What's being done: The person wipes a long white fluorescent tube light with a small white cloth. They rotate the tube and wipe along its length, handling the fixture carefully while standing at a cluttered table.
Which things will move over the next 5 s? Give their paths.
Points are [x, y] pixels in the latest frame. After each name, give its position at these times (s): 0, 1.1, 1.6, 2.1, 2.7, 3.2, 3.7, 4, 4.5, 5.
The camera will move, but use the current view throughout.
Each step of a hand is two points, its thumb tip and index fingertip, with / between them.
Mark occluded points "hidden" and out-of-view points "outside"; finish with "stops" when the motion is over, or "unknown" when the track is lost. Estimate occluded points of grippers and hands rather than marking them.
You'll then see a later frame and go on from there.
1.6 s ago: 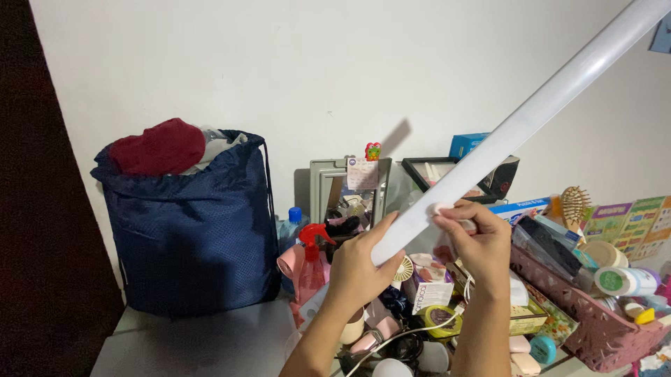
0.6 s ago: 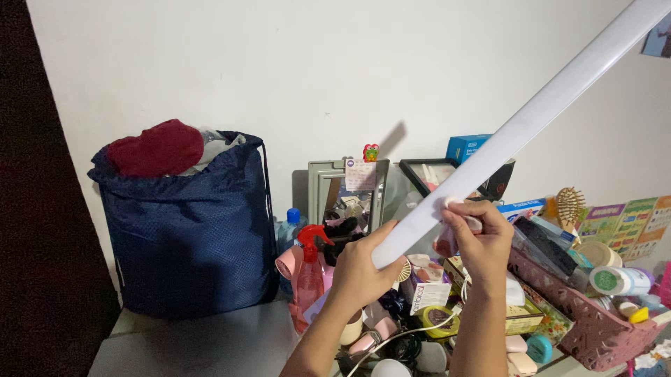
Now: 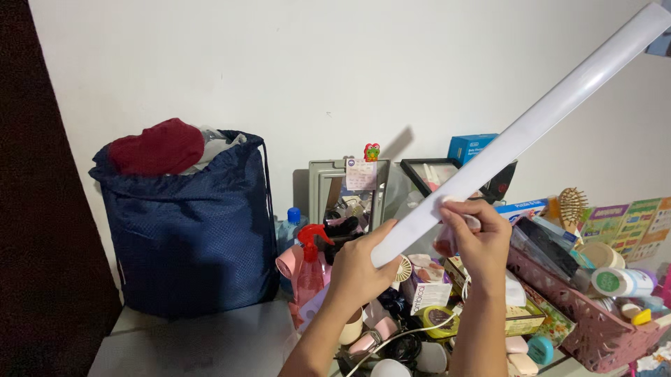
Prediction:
long white tube light with cord: [478, 170] [486, 174] [488, 177] [479, 183] [486, 182] [468, 173] [470, 178] [468, 188] [468, 190] [477, 186]
small white cloth: [454, 223] [463, 225] [463, 226] [464, 225] [469, 223] [450, 215] [457, 225] [455, 213] [453, 214] [453, 222]
left hand: [398, 256]/[394, 219] [407, 254]/[393, 215] outside outside [402, 330]/[408, 345] [404, 253]/[397, 214] [402, 254]/[399, 214] [404, 257]/[403, 222] [399, 255]/[397, 230] [402, 257]/[400, 233]
right hand: [447, 212]/[451, 209] [459, 203]/[465, 204] [462, 203]/[468, 205] [463, 201]/[468, 204] [468, 202]/[474, 205] [446, 202]/[456, 199] [439, 211]/[439, 204] [443, 201]/[452, 197] [455, 193]/[466, 193] [451, 205]/[457, 208]

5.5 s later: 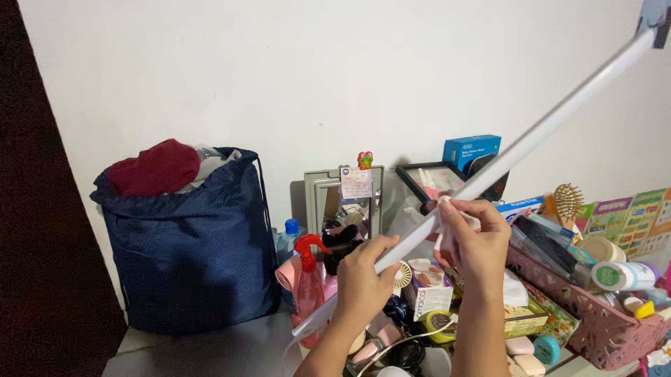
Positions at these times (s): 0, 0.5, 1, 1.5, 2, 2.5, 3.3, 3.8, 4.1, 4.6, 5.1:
long white tube light with cord: [470, 191] [469, 187] [465, 185] [470, 197] [461, 202] [460, 206] [446, 201] [453, 202] [460, 198] [435, 207] [432, 211]
small white cloth: [449, 224] [453, 228] [442, 229] [453, 227] [450, 230] [462, 241] [453, 235] [463, 230] [468, 231] [456, 215] [451, 220]
left hand: [397, 264]/[394, 240] [391, 260]/[391, 237] [384, 269]/[398, 222] [382, 270]/[401, 233] [398, 263]/[399, 226] [392, 261]/[399, 226] [383, 261]/[386, 228] [386, 266]/[387, 231] [382, 269]/[384, 230] [374, 267]/[377, 226] [377, 268]/[382, 227]
right hand: [448, 206]/[449, 207] [458, 199]/[465, 203] [440, 205]/[450, 209] [461, 203]/[470, 207] [459, 201]/[465, 205] [451, 215]/[452, 210] [435, 224]/[437, 213] [451, 218]/[453, 211] [460, 215]/[464, 213] [440, 213]/[470, 193] [435, 222]/[483, 194]

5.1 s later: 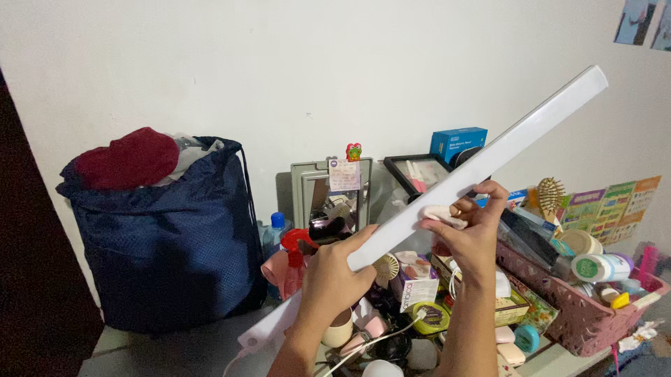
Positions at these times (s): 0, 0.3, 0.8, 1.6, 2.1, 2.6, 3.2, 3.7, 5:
long white tube light with cord: [425, 207] [429, 207] [423, 213] [419, 229] [418, 230] [419, 232] [420, 231] [426, 225] [429, 214]
small white cloth: [442, 217] [460, 211] [453, 218] [447, 216] [450, 216] [459, 223] [464, 224] [463, 226] [453, 220]
left hand: [368, 267]/[374, 224] [372, 266]/[378, 222] [366, 265]/[375, 223] [372, 266]/[388, 230] [372, 263]/[389, 228] [371, 262]/[392, 231] [371, 267]/[387, 229] [370, 269]/[384, 228] [362, 277]/[370, 232]
right hand: [427, 218]/[475, 190] [446, 205]/[492, 183] [445, 199]/[447, 188] [444, 195]/[444, 197] [450, 197]/[443, 200] [477, 192]/[459, 202] [491, 189]/[463, 205] [474, 196]/[455, 204] [441, 215]/[454, 194]

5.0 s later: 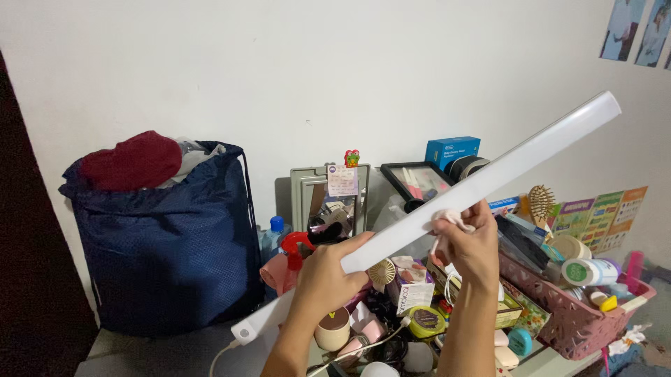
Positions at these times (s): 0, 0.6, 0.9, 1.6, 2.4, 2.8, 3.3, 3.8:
long white tube light with cord: [426, 217] [413, 222] [414, 221] [415, 225] [412, 231] [418, 236] [422, 231] [410, 234]
small white cloth: [449, 223] [445, 219] [445, 227] [447, 234] [439, 222] [441, 230] [445, 225] [433, 223]
left hand: [362, 276]/[369, 233] [362, 273]/[370, 231] [361, 274]/[367, 231] [368, 272]/[376, 228] [375, 266]/[384, 229] [380, 271]/[393, 234] [381, 274]/[388, 234] [377, 275]/[382, 232]
right hand: [438, 218]/[449, 198] [436, 213]/[441, 202] [457, 201]/[443, 200] [455, 205]/[448, 201] [447, 196]/[447, 194] [457, 196]/[452, 200] [433, 218]/[455, 202] [419, 214]/[447, 201]

